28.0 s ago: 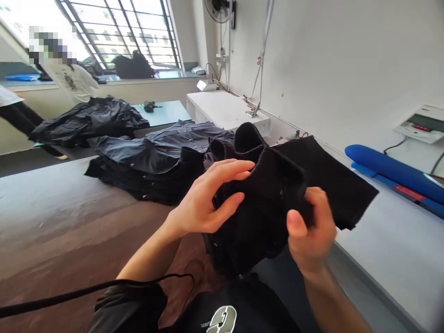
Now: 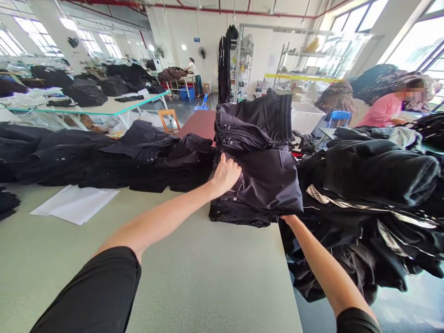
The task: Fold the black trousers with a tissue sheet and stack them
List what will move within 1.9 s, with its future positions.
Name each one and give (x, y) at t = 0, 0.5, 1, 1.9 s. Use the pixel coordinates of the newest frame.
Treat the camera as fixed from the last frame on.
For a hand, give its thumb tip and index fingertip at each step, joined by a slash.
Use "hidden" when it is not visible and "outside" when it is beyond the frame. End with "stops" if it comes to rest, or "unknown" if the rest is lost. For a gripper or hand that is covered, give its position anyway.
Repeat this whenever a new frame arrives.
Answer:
left hand: (235, 175)/(236, 175) (263, 206)/(278, 193) (257, 192)/(268, 178) (234, 195)/(244, 189)

